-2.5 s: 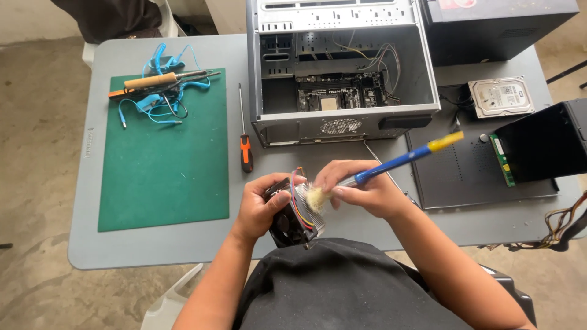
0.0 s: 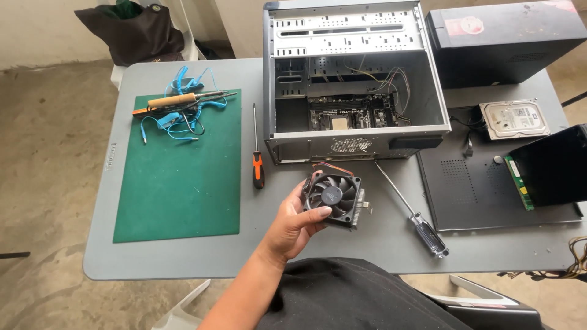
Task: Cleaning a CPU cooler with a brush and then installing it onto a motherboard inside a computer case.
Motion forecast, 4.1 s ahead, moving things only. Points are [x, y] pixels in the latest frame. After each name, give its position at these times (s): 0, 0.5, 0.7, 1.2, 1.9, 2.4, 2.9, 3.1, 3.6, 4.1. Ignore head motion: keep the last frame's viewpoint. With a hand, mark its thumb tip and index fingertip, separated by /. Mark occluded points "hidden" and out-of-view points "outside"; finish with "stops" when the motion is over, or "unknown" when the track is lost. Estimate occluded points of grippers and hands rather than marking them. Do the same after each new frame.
CPU cooler with black fan and heatsink: [333, 197] [328, 188] [330, 182] [321, 179] [326, 178] [330, 174] [325, 178] [331, 175] [305, 182] [266, 209]
blue and yellow paintbrush: hidden hidden hidden [414, 185] [369, 199] [373, 247] [394, 215] [374, 244] [395, 176] [358, 202]
left hand: [329, 209]/[322, 173] [316, 178]/[328, 167] [305, 161]/[322, 153] [312, 156]/[326, 153] [298, 162]/[323, 172] [297, 159]/[329, 167] [296, 162]/[330, 168] [301, 165]/[332, 173] [282, 167]/[298, 165] [290, 231]/[254, 190]

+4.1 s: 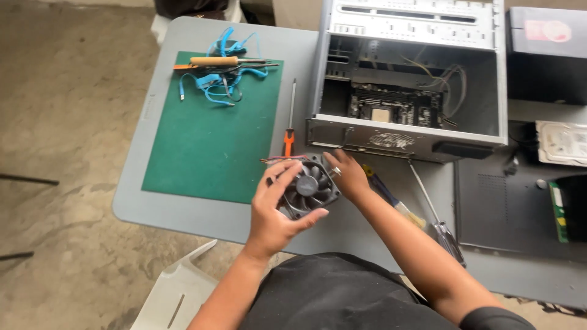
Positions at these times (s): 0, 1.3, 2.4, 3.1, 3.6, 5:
CPU cooler with black fan and heatsink: [307, 186] [347, 204] [348, 187] [344, 192] [340, 189] [317, 174]
screwdriver with clear and dark handle: [437, 221] [437, 221] [556, 250] [480, 213] [474, 209] [502, 218]
left hand: [327, 212]/[298, 165] [367, 243]/[307, 164] [358, 214]/[346, 168] [355, 216]/[348, 177] [350, 212]/[341, 172] [323, 191]/[309, 157]
right hand: [338, 177]/[330, 159] [389, 236]/[385, 224] outside [565, 221]/[583, 188] [542, 235]/[556, 177] [566, 232]/[561, 203]

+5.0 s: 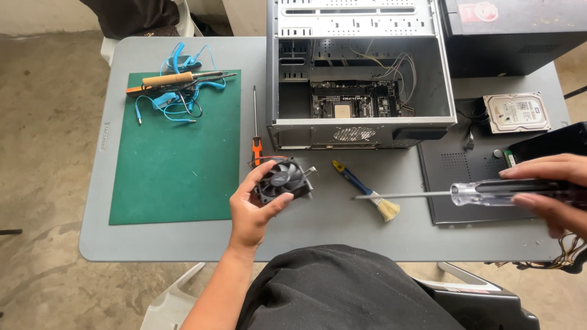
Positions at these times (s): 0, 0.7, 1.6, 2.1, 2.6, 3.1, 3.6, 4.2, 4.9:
CPU cooler with black fan and heatsink: [283, 181] [334, 157] [379, 73] [396, 102] [390, 148] [354, 150] [344, 141] [343, 153] [345, 156]
screwdriver with clear and dark handle: [463, 193] [409, 223] [409, 229] stops
open computer case: [360, 67] [360, 67] [360, 67] [349, 78] [352, 110] [351, 122] stops
left hand: [290, 197]/[272, 164] [351, 192]/[295, 123] [394, 105]/[353, 58] [364, 145]/[354, 136] [372, 183]/[364, 182] [362, 147]/[335, 132] [351, 151]/[328, 136] [322, 156]/[325, 161] [333, 142]/[316, 146]
right hand: [517, 199]/[509, 172] [423, 231]/[431, 207] [375, 112]/[380, 56] [399, 125]/[402, 82] [409, 163]/[380, 128] [372, 149]/[338, 135] [355, 166]/[346, 118] [360, 172]/[341, 135] [371, 172]/[362, 144]

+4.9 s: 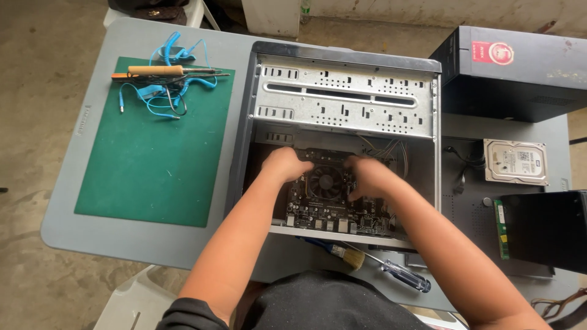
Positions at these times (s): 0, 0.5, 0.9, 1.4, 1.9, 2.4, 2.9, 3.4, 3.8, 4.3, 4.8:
CPU cooler with black fan and heatsink: [326, 182] [327, 184] [328, 184] [328, 185] [328, 186] [326, 187] [325, 187] [322, 187] [322, 187] [322, 187] [316, 189]
left hand: [313, 168]/[296, 167] [313, 182]/[303, 177] [313, 187]/[307, 181] [318, 184]/[309, 179] [315, 187]/[307, 177] [304, 182]/[301, 168] [306, 185]/[302, 184] [306, 187]/[306, 180] [306, 182]/[304, 179] [305, 186]/[307, 179] [300, 170]/[299, 162]
right hand: [350, 202]/[348, 170] [343, 193]/[347, 192] [346, 192]/[350, 183] [353, 193]/[350, 191] [350, 192]/[348, 185] [336, 209]/[326, 168] [335, 211]/[328, 167] [337, 210]/[329, 166] [338, 209]/[326, 167] [338, 209]/[322, 166] [299, 187]/[299, 182]

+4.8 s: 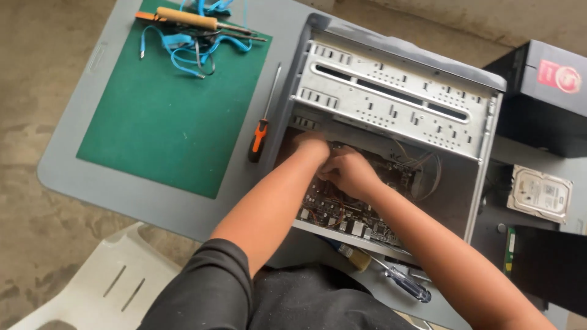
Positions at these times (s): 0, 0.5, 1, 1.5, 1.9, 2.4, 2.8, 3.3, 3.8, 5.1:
CPU cooler with black fan and heatsink: [332, 181] [328, 183] [326, 177] [347, 188] [344, 184] [345, 185] stops
left hand: [318, 157]/[318, 148] [321, 149]/[321, 144] [316, 149]/[316, 144] [323, 189]/[314, 180] [325, 185]/[316, 175] [323, 179]/[316, 163] [327, 182]/[327, 169] [325, 182]/[327, 167] [322, 180]/[326, 167] [342, 150]/[338, 146]
right hand: [318, 176]/[319, 171] [319, 179]/[319, 178] [318, 181]/[327, 169] [359, 207]/[364, 166] [350, 213]/[356, 170] [368, 211]/[376, 172] [366, 213]/[372, 171] [364, 211]/[362, 169] [372, 175]/[388, 165] [317, 213]/[318, 219]

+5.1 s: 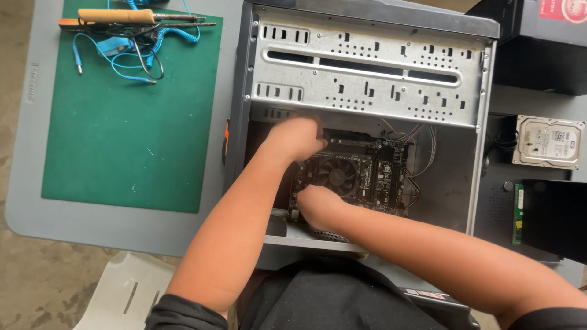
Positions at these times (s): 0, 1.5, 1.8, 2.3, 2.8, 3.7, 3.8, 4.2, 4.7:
open computer case: [362, 128] [362, 128] [362, 128] [362, 128] [362, 128] [352, 127] [350, 124] [350, 124] [360, 116]
left hand: [322, 146]/[318, 140] [328, 151]/[320, 152] [329, 151]/[320, 152] [331, 153]/[324, 151] [246, 182]/[224, 154] [240, 163]/[218, 143] [241, 163]/[219, 143] [244, 166]/[222, 146] [221, 206]/[216, 181]
right hand: [311, 211]/[313, 217] [347, 202]/[350, 201] [345, 203]/[348, 201] [339, 204]/[343, 203] [428, 237]/[424, 231] [444, 227]/[429, 232] [482, 218]/[471, 217] [459, 192]/[444, 190] [439, 287]/[433, 273]

